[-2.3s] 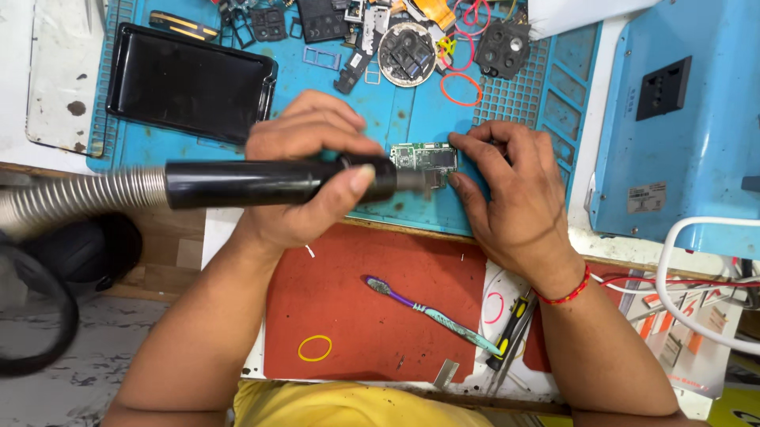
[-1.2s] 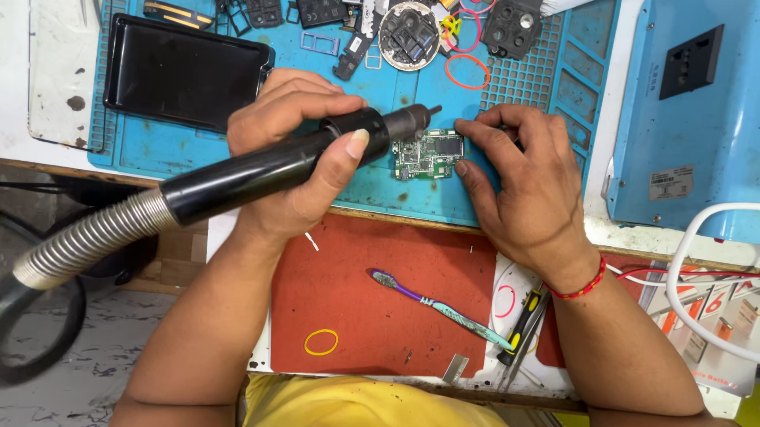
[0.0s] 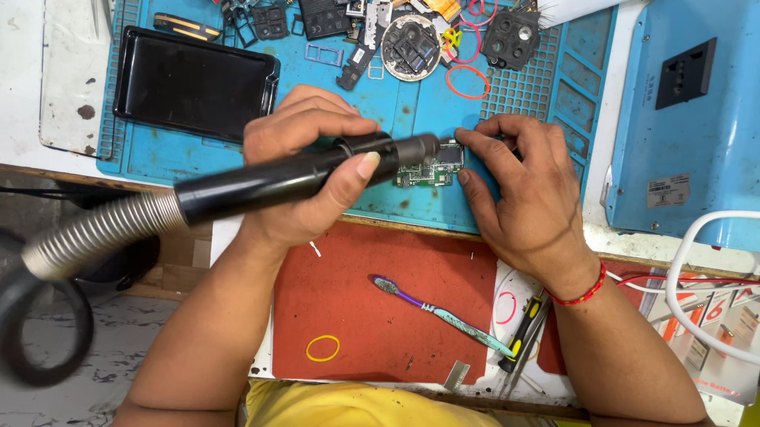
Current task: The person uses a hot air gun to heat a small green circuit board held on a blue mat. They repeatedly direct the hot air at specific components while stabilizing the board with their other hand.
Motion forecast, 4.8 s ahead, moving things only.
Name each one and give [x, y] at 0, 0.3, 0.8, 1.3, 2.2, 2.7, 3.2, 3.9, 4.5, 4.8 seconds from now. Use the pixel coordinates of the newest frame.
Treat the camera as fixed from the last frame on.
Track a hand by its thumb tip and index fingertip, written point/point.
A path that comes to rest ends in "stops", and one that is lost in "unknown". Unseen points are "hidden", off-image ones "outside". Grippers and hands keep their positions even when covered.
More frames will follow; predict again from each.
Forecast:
left hand: [377, 167]/[370, 138] [376, 165]/[369, 136] [368, 166]/[367, 141] [364, 161]/[363, 136] [367, 167]/[364, 140] [359, 163]/[356, 136] [365, 173]/[365, 146] [371, 165]/[364, 140] [372, 175]/[369, 144] [373, 168]/[367, 140]

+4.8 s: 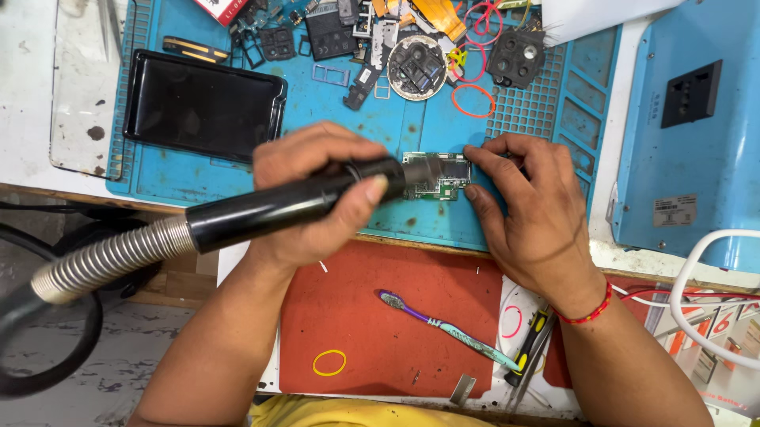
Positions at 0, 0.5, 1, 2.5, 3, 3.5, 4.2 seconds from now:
left hand: [381, 188]/[375, 159] [387, 192]/[381, 157] [384, 199]/[381, 164] [387, 196]/[384, 162] [380, 185]/[374, 156] [385, 196]/[377, 162] [388, 203]/[380, 169]

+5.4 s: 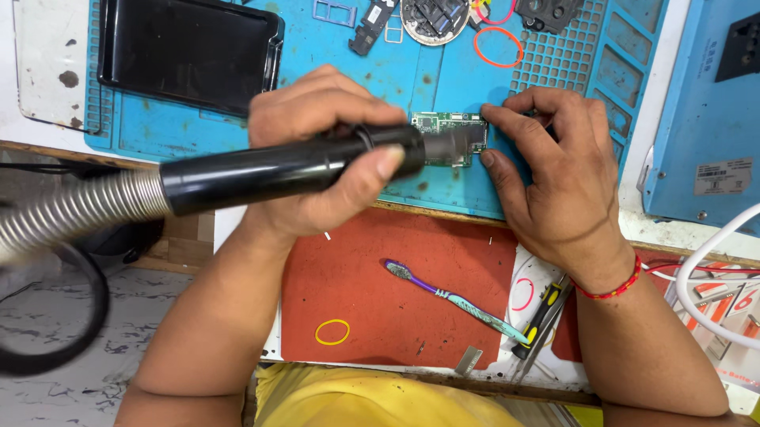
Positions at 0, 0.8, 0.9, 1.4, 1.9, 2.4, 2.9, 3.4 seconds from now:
black hot air gun with metal spring and hose: [278, 170] [279, 165] [282, 163] [283, 164] [271, 166] [259, 155] [274, 156] [268, 167]
left hand: [394, 146]/[384, 107] [395, 156]/[392, 116] [393, 144]/[384, 108] [397, 156]/[391, 115] [383, 139]/[375, 110] [375, 136]/[371, 108] [388, 140]/[380, 113] [384, 143]/[374, 109]
right hand: [488, 153]/[491, 118] [489, 152]/[490, 115] [491, 155]/[491, 114] [494, 153]/[491, 113] [498, 157]/[495, 107] [501, 145]/[500, 107] [477, 172]/[485, 111] [493, 156]/[492, 108]

